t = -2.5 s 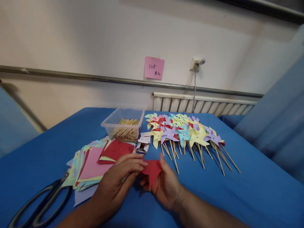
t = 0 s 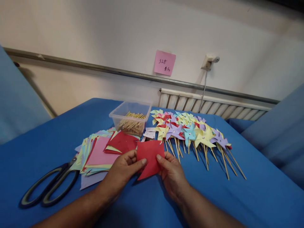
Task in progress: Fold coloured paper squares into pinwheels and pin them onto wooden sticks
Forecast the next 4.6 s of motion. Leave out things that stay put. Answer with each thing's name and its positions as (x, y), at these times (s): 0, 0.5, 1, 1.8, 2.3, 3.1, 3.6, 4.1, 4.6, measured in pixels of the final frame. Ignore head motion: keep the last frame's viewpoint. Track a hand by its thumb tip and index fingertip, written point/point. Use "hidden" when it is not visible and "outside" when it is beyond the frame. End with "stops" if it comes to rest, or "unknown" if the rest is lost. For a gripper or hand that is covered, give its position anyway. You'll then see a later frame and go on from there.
red paper square (pinwheel): (150, 159) (150, 151) (143, 156) (137, 153) (140, 157) (144, 160) stops
left hand: (150, 160)/(146, 157) (136, 150)/(142, 151) (142, 153)/(144, 158) (138, 149)/(138, 146) (140, 151)/(143, 148) (144, 154)/(150, 155) (141, 153)/(145, 155) stops
right hand: (158, 156)/(156, 155) (158, 155)/(153, 160) (151, 161)/(146, 176) (154, 161)/(162, 147) (148, 171)/(144, 165) (154, 162)/(152, 170) (152, 165)/(152, 170) unknown

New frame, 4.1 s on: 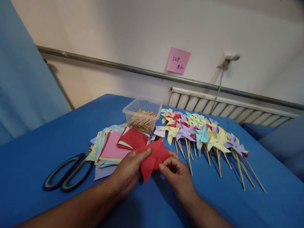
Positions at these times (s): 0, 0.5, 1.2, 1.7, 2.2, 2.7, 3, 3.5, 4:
red paper square (pinwheel): (153, 157) (154, 157) (156, 155) (156, 155) (157, 154) (157, 154) (157, 159) (157, 181) (160, 165)
left hand: (153, 149)/(157, 151) (154, 150)/(159, 151) (163, 166)/(164, 159) (162, 162)/(164, 155) (163, 161)/(164, 156) (163, 161)/(165, 158) (160, 160)/(161, 162) (157, 180)/(153, 188) (162, 162)/(160, 164)

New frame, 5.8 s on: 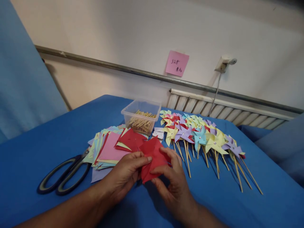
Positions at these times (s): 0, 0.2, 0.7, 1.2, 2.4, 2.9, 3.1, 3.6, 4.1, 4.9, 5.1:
red paper square (pinwheel): (153, 160) (153, 160) (154, 162) (154, 162) (154, 163) (156, 167) (156, 177) (162, 166) (161, 164) (152, 157) (152, 157)
left hand: (153, 157)/(150, 161) (155, 160)/(150, 164) (159, 163)/(150, 167) (159, 164)/(151, 168) (159, 164)/(152, 167) (157, 169)/(151, 171) unknown
right hand: (156, 178)/(152, 174) (157, 174)/(156, 176) (160, 169)/(161, 175) (159, 168)/(161, 176) (161, 168)/(161, 174) (165, 164)/(165, 156) (159, 173)/(160, 161) (162, 163)/(164, 156) (164, 160)/(166, 154) (164, 169)/(168, 152) (162, 173)/(170, 149)

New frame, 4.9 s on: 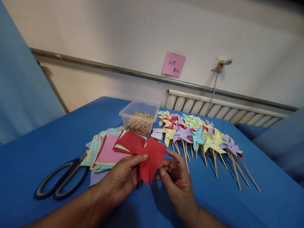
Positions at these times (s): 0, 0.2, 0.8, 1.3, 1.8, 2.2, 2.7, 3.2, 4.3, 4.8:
red paper square (pinwheel): (151, 158) (150, 159) (151, 158) (151, 159) (152, 160) (151, 160) (154, 163) (154, 163) (156, 168) (156, 186)
left hand: (149, 155)/(154, 152) (148, 154)/(152, 151) (149, 154)/(151, 153) (150, 156)/(153, 152) (151, 157)/(153, 152) (152, 160)/(154, 157) (156, 164)/(156, 164) (157, 164)/(154, 165) (156, 167)/(153, 167) (157, 184)/(156, 172)
right hand: (162, 171)/(167, 153) (161, 174)/(169, 150) (158, 180)/(148, 178) (159, 180)/(150, 175) (158, 180)/(150, 176) (156, 177)/(153, 177) (157, 169)/(160, 176) (157, 167)/(160, 175) (169, 160)/(171, 150) (155, 181)/(156, 168)

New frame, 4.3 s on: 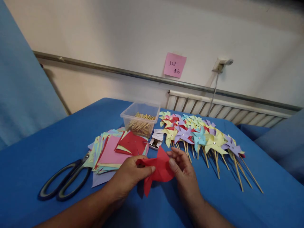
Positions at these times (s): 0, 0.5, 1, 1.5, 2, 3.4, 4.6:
red paper square (pinwheel): (158, 169) (158, 187) (164, 167) (160, 172) (150, 159) (156, 166) (156, 166)
left hand: (158, 168)/(155, 168) (159, 185)/(158, 173) (162, 168)/(160, 162) (161, 169)/(162, 166) unknown
right hand: (171, 161)/(172, 150) (157, 182)/(157, 169) (167, 161)/(171, 154) (163, 165)/(165, 159) (163, 171)/(167, 155) (159, 168)/(164, 177) (160, 169)/(162, 174)

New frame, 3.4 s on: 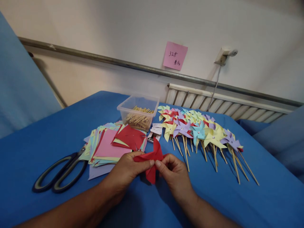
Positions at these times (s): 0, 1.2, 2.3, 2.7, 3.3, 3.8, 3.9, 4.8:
red paper square (pinwheel): (153, 160) (153, 160) (153, 165) (154, 165) (154, 170) (153, 171) (153, 166) (157, 170)
left hand: (156, 160)/(155, 160) (156, 159)/(154, 160) (157, 165)/(153, 166) (156, 169)/(153, 166) (155, 172)/(152, 172) (155, 170)/(151, 169) (155, 166)/(150, 165) (159, 169)/(154, 166)
right hand: (156, 162)/(161, 170) (157, 163)/(160, 168) (156, 165)/(158, 158) (154, 167)/(158, 159) (152, 172)/(157, 162) (156, 166)/(158, 159) (164, 155)/(163, 154) (154, 141)/(150, 139)

